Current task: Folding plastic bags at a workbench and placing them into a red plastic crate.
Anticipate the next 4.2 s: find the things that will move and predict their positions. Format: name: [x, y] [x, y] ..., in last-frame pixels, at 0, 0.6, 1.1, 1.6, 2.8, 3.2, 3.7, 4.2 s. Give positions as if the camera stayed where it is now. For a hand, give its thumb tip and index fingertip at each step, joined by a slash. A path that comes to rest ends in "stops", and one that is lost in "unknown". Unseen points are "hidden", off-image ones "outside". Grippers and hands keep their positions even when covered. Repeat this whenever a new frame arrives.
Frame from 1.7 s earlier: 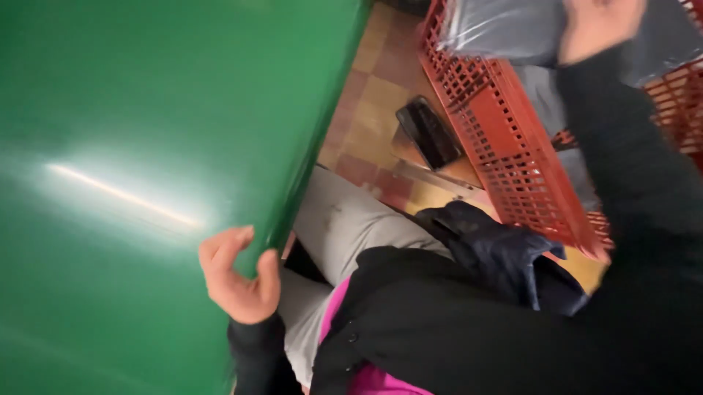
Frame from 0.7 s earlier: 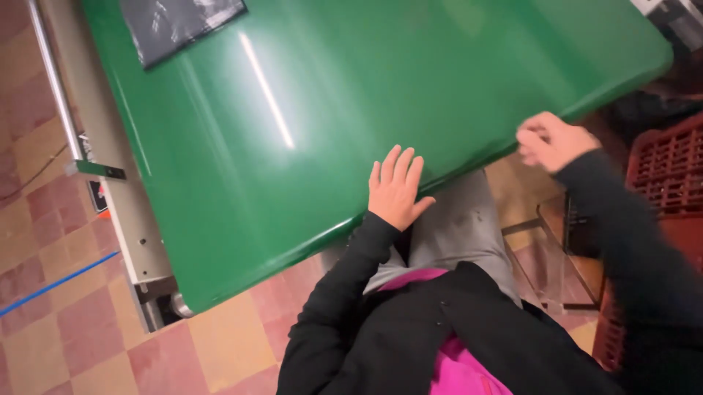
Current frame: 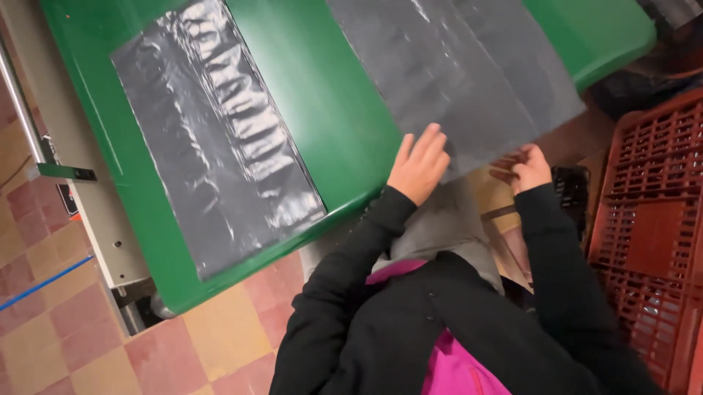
dark gray plastic bag: [461, 71] [441, 94] [431, 106] [422, 110] [460, 128] [465, 133] [448, 107] [448, 107]
dark gray plastic bag: [218, 137] [218, 137] [218, 137] [218, 137] [218, 137] [218, 137] [237, 161] [213, 150]
left hand: [437, 169]/[438, 151] [349, 69]/[346, 58] [352, 68]/[335, 59] [360, 71]/[396, 70] [423, 83]/[431, 121] [437, 102]/[421, 107] [336, 247]/[301, 199] [262, 272]/[252, 261]
right hand: [514, 165]/[516, 147] [502, 32]/[507, 3] [443, 28]/outside unknown

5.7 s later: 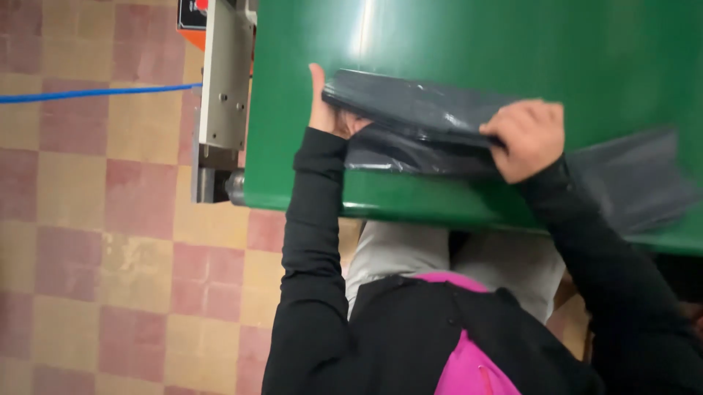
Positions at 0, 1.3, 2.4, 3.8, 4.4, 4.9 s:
dark gray plastic bag: [423, 121] [468, 159] [572, 200] hidden hidden hidden
left hand: [316, 68]/[372, 81] [486, 165]/[460, 148] [635, 207]/[642, 191] [559, 260]/[571, 237] [548, 277]/[565, 245] [568, 258]/[606, 220]
right hand: [493, 133]/[488, 126] [502, 197]/[490, 185] [658, 243]/outside outside [680, 276]/[675, 273] [638, 269]/[652, 250]

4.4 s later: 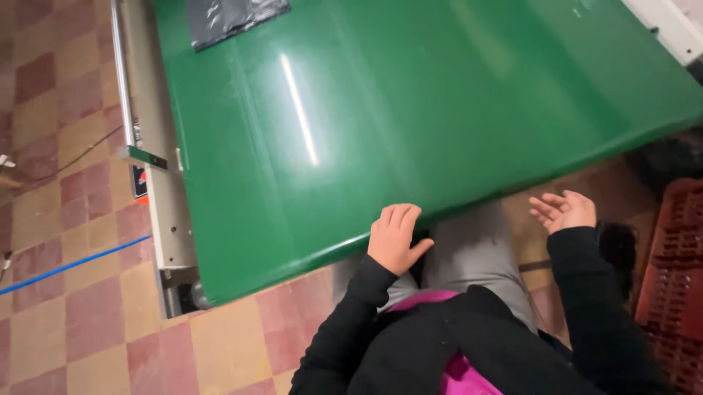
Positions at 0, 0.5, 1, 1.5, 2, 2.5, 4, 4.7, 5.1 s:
dark gray plastic bag: hidden [472, 76] [480, 131] [455, 122] [451, 130] [455, 135] [497, 158] [474, 142] [474, 142]
dark gray plastic bag: [233, 16] [233, 16] [233, 16] [233, 16] [233, 16] [233, 16] [233, 16] [208, 171] [217, 198]
left hand: [427, 244]/[416, 209] [449, 222]/[443, 176] [455, 229]/[465, 212] [381, 83]/[376, 82] [381, 92]/[368, 88] [373, 118]/[416, 118] [463, 136]/[447, 141] [287, 261]/[273, 247] [231, 305]/[221, 294]
right hand: [568, 192]/[567, 192] [532, 204]/[541, 183] [572, 219]/[607, 187] [500, 72]/[511, 63] [483, 76]/[497, 51] [493, 82]/[497, 79] [501, 184]/[524, 181] [299, 262]/[283, 209] [335, 249]/[325, 234]

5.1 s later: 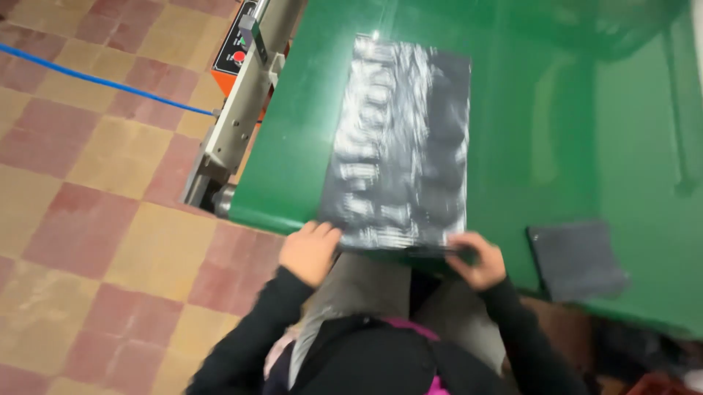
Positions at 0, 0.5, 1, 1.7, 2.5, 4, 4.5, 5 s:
dark gray plastic bag: [401, 145] [438, 126] [426, 141] [429, 143] [460, 166] [578, 247] outside outside
left hand: [340, 245]/[341, 229] [388, 59]/[381, 53] [388, 64]/[379, 56] [363, 82]/[383, 96] [459, 154]/[455, 169] [619, 240]/[620, 221] outside [630, 289]/[651, 276]
right hand: [450, 256]/[454, 239] [494, 91]/[510, 72] [465, 93]/[477, 78] [492, 149]/[489, 144] [451, 203]/[444, 189] [636, 273]/[683, 267] outside outside

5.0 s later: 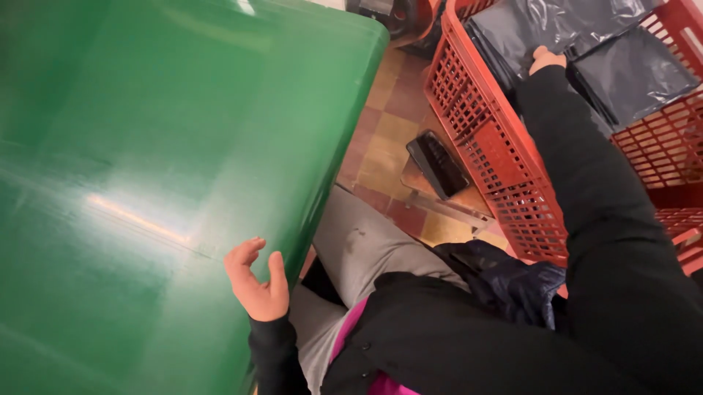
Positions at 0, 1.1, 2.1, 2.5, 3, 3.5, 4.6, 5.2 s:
dark gray plastic bag: hidden [83, 163] [205, 212] [231, 181] [235, 180] [233, 192] [272, 201] [275, 186]
left hand: [275, 254]/[256, 241] [306, 280]/[270, 265] [143, 304]/[146, 300] [139, 232]/[142, 240] [135, 238]/[139, 244] [156, 230]/[185, 203] [237, 239]/[251, 242] [239, 219]/[235, 227]

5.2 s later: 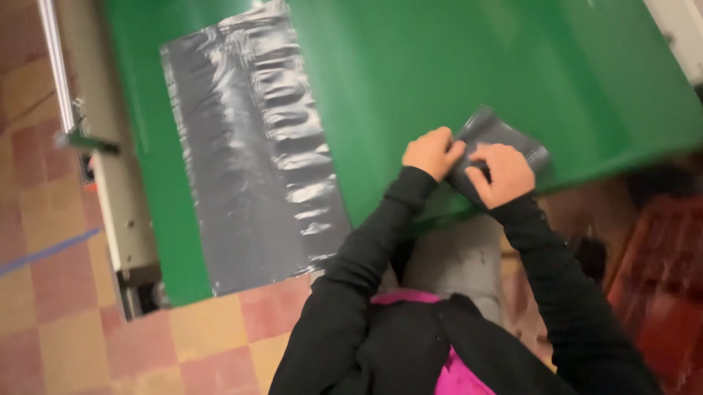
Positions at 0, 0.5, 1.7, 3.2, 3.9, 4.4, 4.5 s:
dark gray plastic bag: [494, 148] [479, 144] [481, 125] stops
dark gray plastic bag: [250, 151] [249, 151] [308, 134] [325, 156] [329, 143] stops
left hand: [460, 143]/[444, 144] [323, 270]/[306, 225] [197, 112]/[188, 110] [275, 159]/[288, 166] [314, 129]/[295, 127] [307, 146]/[297, 152] [306, 144]/[295, 144]
right hand: [475, 168]/[486, 153] [407, 197]/[408, 142] [285, 67]/[285, 44] [326, 197]/[305, 187] [349, 162]/[347, 147] [353, 157]/[350, 144] [348, 160]/[355, 147]

